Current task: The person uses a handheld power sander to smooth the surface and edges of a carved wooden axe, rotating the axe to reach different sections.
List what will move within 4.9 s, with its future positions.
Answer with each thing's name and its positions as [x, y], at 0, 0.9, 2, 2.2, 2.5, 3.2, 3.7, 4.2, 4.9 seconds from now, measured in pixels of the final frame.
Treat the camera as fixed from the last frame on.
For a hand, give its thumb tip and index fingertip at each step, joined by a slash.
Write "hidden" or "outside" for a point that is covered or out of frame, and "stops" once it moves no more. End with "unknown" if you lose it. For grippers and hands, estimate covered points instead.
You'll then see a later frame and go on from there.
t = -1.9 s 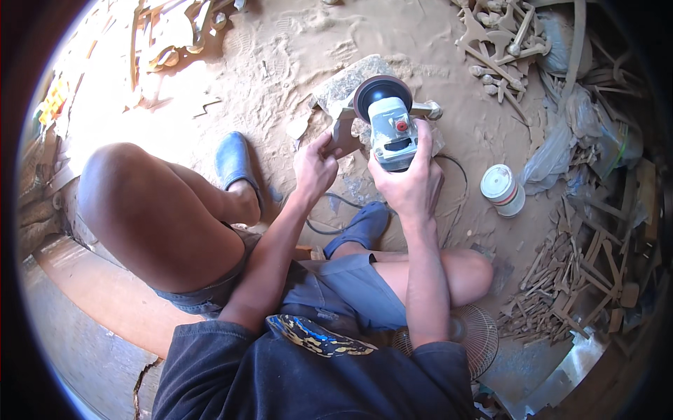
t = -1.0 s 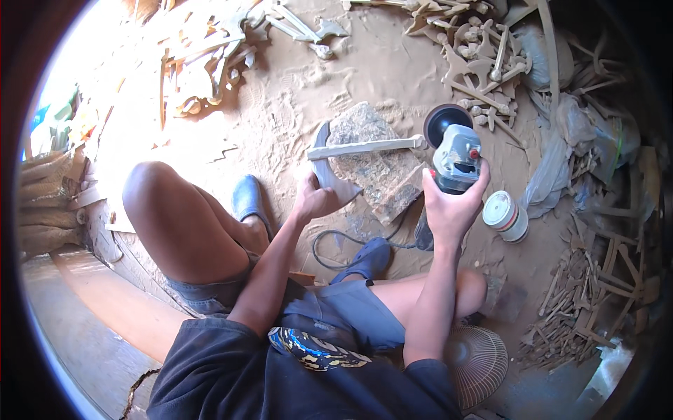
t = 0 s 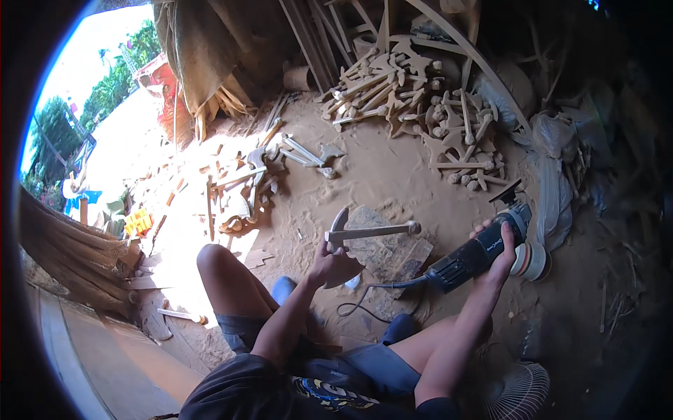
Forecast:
handheld power sander: [484, 246] [499, 257] [397, 271] [393, 279] [389, 284] [417, 269] [450, 265] [401, 270] [382, 263]
carved wooden axe: [361, 233] [356, 279] [369, 283] [363, 285] [362, 287] [378, 281] [349, 265] [339, 270] [337, 275]
left hand: [342, 249]/[338, 234] [364, 252]/[351, 251] [338, 310]/[339, 307] [335, 309]/[335, 305] [335, 309]/[335, 305] [358, 315]/[348, 315] [358, 276]/[353, 277] [350, 274]/[350, 278] [356, 273]/[355, 273]
right hand: [509, 223]/[496, 220] [532, 235]/[519, 217] [390, 284]/[415, 260] [387, 293]/[409, 269] [385, 301]/[406, 275] [406, 284]/[435, 265] [433, 268]/[463, 258] [385, 282]/[410, 262] [370, 275]/[396, 254]

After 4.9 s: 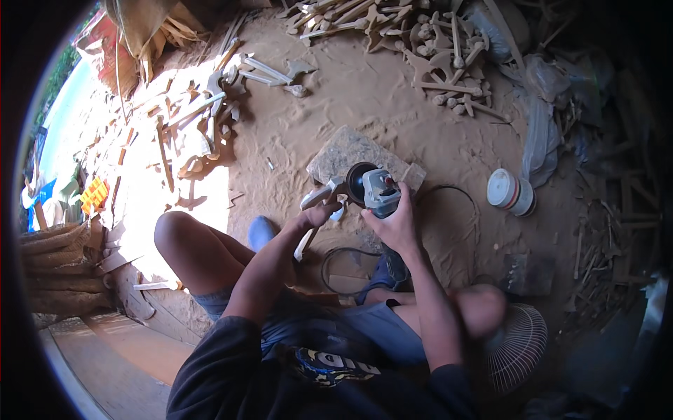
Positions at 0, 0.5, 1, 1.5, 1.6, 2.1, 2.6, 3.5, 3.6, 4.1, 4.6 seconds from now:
handheld power sander: [379, 194] [406, 201] [409, 197] [407, 197] [401, 195] [395, 194] [407, 193] [509, 222] [528, 227] [509, 241] [501, 237]
carved wooden axe: [319, 208] [310, 173] [307, 167] [286, 124] [289, 123] [295, 120] [299, 126] [235, 84] [229, 86] [191, 99] [209, 72]
left hand: [341, 204]/[339, 203] [317, 175]/[318, 171] [310, 169]/[309, 163] [295, 136]/[307, 119] [301, 131]/[309, 119] [307, 126]/[312, 116] [311, 136]/[316, 121] [274, 111]/[266, 106] [268, 113]/[267, 102] [188, 100]/[204, 75] [277, 84]/[275, 57]
right hand: [366, 210]/[395, 183] [388, 219]/[416, 190] [389, 215]/[423, 185] [388, 217]/[412, 180] [378, 216]/[407, 180] [377, 216]/[408, 180] [389, 218]/[413, 176] [556, 216]/[532, 182] [567, 233]/[550, 203] [548, 237]/[543, 220] [542, 232]/[533, 216]

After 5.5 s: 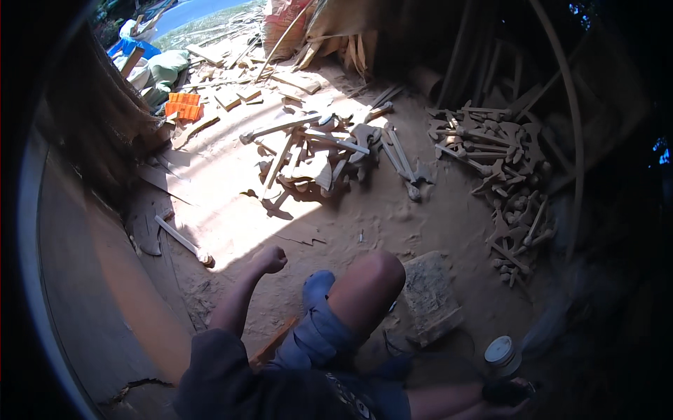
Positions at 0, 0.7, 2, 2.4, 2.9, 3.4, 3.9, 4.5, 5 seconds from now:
handheld power sander: [507, 392] [516, 406] [499, 394] [488, 360] [433, 338] [432, 334] [437, 334] [439, 333] [446, 334]
carved wooden axe: [177, 236] [190, 236] [410, 190] [429, 315] [423, 314] [416, 311] [428, 316] stops
left hand: [284, 260]/[283, 261] [220, 254]/[207, 265] [351, 203]/[341, 198] [382, 298]/[381, 292] [376, 300]/[371, 291] [371, 298]/[367, 292] [381, 297]/[374, 292] stops
right hand: [527, 398]/[527, 385] outside/[534, 408] [528, 394]/[523, 385] [474, 360]/[491, 364] [420, 345]/[446, 344] [419, 344]/[445, 341] [422, 340]/[448, 341] [427, 339]/[450, 340] [433, 340]/[455, 342]

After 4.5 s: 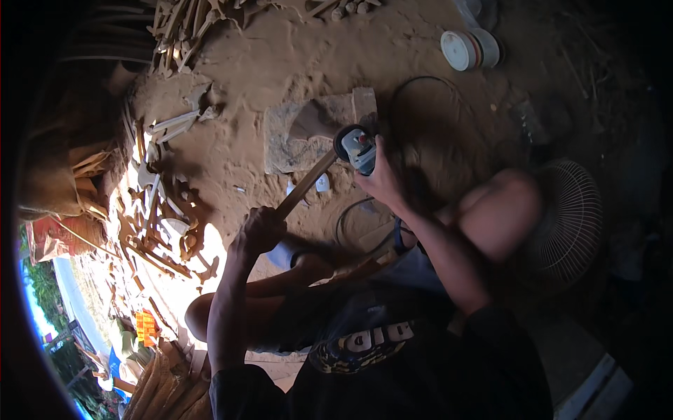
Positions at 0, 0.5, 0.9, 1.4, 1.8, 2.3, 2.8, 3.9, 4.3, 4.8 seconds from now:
handheld power sander: [359, 150] [367, 138] [369, 130] [380, 118] [349, 145] [321, 154] [329, 154] [331, 155] [336, 153] [356, 135]
carved wooden axe: [316, 173] [320, 170] [321, 166] [318, 163] [297, 147] [292, 164] [294, 160] [293, 171] [292, 169] [299, 157]
left hand: [280, 221]/[275, 226] [282, 222]/[276, 225] [279, 223]/[274, 224] [291, 226]/[291, 221] [265, 200]/[265, 199] [264, 202]/[266, 201] [265, 204]/[264, 205] [263, 207]/[259, 207] stops
right hand: [359, 171]/[378, 136] [367, 160]/[388, 127] [368, 148]/[389, 116] [376, 140]/[403, 107] [350, 168]/[368, 128] [327, 175]/[338, 133] [331, 176]/[348, 135] [331, 180]/[347, 142] [338, 175]/[354, 139] [352, 159]/[377, 123]

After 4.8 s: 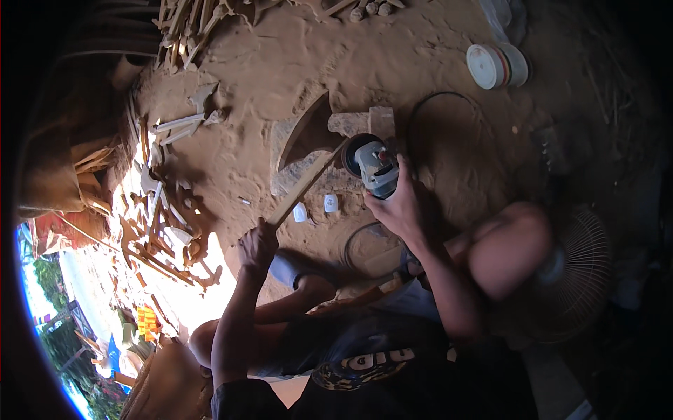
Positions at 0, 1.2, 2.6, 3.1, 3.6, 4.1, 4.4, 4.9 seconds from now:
handheld power sander: [374, 167] [375, 158] [392, 147] [413, 129] [422, 138] [441, 151] [372, 172] [346, 188]
carved wooden axe: [310, 176] [310, 178] [309, 170] [264, 127] [295, 139] [325, 178] [323, 183] [326, 191]
left hand: [269, 227]/[265, 228] [270, 228]/[267, 228] [272, 224]/[266, 224] [273, 203]/[271, 211] [266, 204]/[262, 197] [312, 218]/[313, 230] [312, 245]/[306, 237] [308, 230]/[302, 236]
right hand: [369, 193]/[399, 154] [370, 187]/[401, 148] [382, 166]/[409, 141] [399, 151]/[441, 123] [405, 161]/[446, 134] [420, 172]/[466, 141] [363, 202]/[400, 154] [350, 212]/[365, 165]

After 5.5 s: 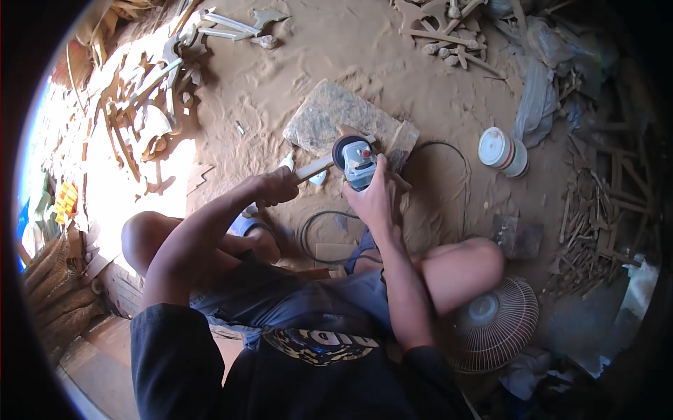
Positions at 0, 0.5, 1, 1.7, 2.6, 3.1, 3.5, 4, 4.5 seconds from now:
handheld power sander: [357, 163] [380, 155] [385, 144] [397, 137] [379, 152] [373, 155] [370, 171] [363, 168] [375, 164]
carved wooden axe: [321, 165] [336, 163] [337, 157] [340, 156] [336, 122] [331, 132] [332, 129] [349, 125] [317, 136]
left hand: [289, 189]/[285, 188] [296, 192]/[290, 197] [290, 188]/[287, 186] [289, 192]/[288, 190] [294, 146]/[290, 140] [292, 146]/[292, 141] [289, 148]/[285, 143] [283, 149]/[283, 142] [283, 149]/[281, 143]
right hand: [350, 183]/[382, 156] [370, 174]/[403, 153] [374, 160]/[409, 142] [386, 153]/[419, 133] [365, 177]/[409, 148] [359, 179]/[404, 151] [354, 193]/[393, 164] [347, 192]/[381, 162] [359, 187]/[395, 158]

